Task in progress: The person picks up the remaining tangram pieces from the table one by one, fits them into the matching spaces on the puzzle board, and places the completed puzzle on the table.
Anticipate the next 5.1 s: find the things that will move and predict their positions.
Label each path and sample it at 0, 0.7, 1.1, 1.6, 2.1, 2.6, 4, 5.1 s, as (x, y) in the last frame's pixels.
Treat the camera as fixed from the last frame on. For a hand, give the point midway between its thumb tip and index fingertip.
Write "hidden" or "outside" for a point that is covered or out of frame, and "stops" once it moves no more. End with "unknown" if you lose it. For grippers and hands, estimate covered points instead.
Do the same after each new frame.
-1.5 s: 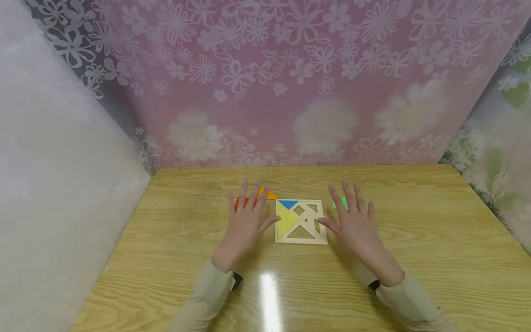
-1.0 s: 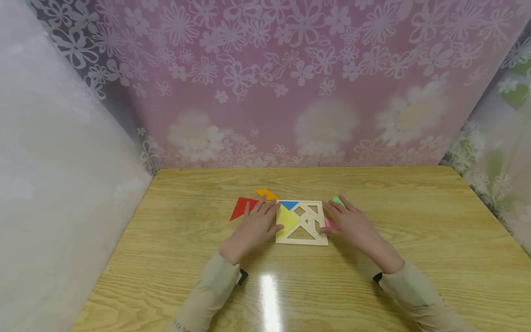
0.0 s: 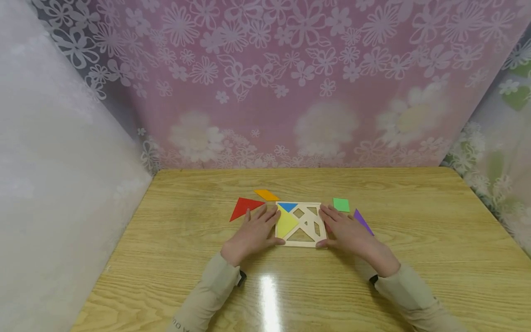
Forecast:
wooden tangram puzzle board: (300, 224) (298, 229) (298, 233) stops
right hand: (322, 227) (321, 232) (321, 236) (322, 239) stops

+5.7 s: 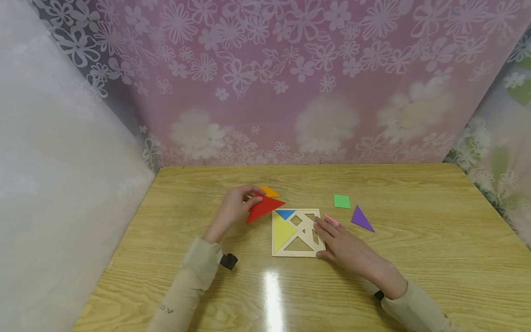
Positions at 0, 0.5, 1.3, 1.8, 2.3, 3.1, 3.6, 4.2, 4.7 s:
large red triangle piece: (263, 206) (277, 210) (292, 228) (295, 237) (298, 243) stops
left hand: (269, 197) (283, 202) (298, 220) (302, 228) (306, 233) (308, 239) (300, 226) (282, 198) (274, 188)

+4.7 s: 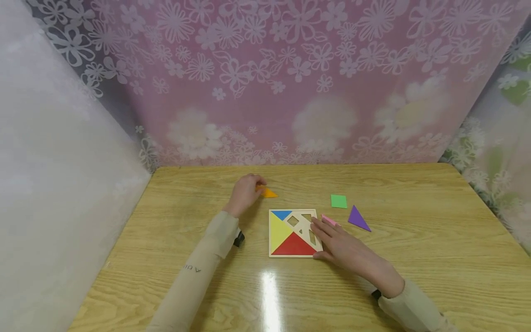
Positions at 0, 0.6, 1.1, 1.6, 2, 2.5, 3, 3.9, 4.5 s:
orange parallelogram piece: (267, 192) (266, 192) (263, 188) (270, 194) (286, 208) (297, 219) (309, 227) (312, 236) (313, 237)
left hand: (272, 188) (269, 192) (270, 190) (278, 188) (294, 199) (303, 207) (311, 217) (315, 225) (316, 229)

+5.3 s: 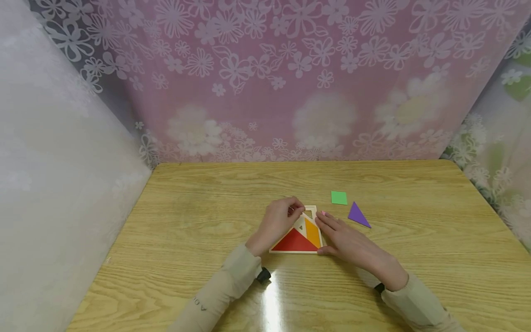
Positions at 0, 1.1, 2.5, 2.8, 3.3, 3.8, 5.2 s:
green square piece: (339, 197) (339, 197) (339, 197) (338, 196) (338, 197) (335, 197) (312, 205)
left hand: (309, 210) (297, 237) unknown
right hand: (321, 234) (321, 234) (338, 194) (340, 197) (340, 198) (338, 192) (316, 199)

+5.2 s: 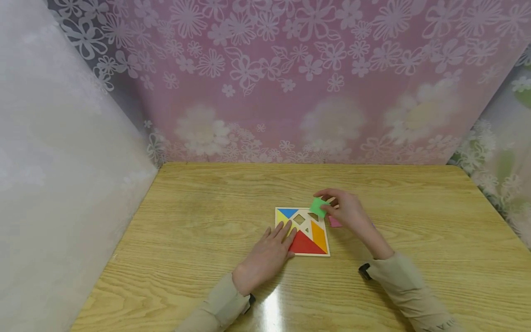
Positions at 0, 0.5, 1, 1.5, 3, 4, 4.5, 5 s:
green square piece: (319, 207) (308, 210) (301, 216) stops
right hand: (323, 201) (313, 205) (308, 211) (308, 213) (312, 204) (336, 220) (336, 224) (335, 215)

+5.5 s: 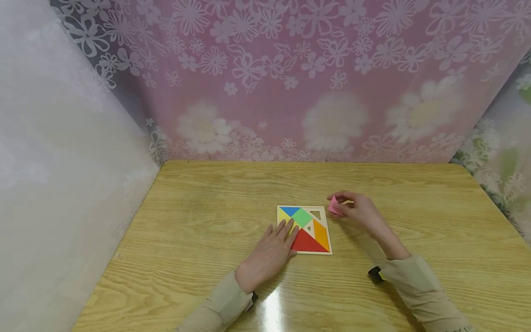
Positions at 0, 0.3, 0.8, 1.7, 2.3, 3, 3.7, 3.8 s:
small pink triangle piece: (334, 207) (328, 209) (313, 215) (311, 227) stops
right hand: (336, 203) (332, 204) (320, 208) (318, 222) (317, 223) (332, 209) (370, 214) (370, 215)

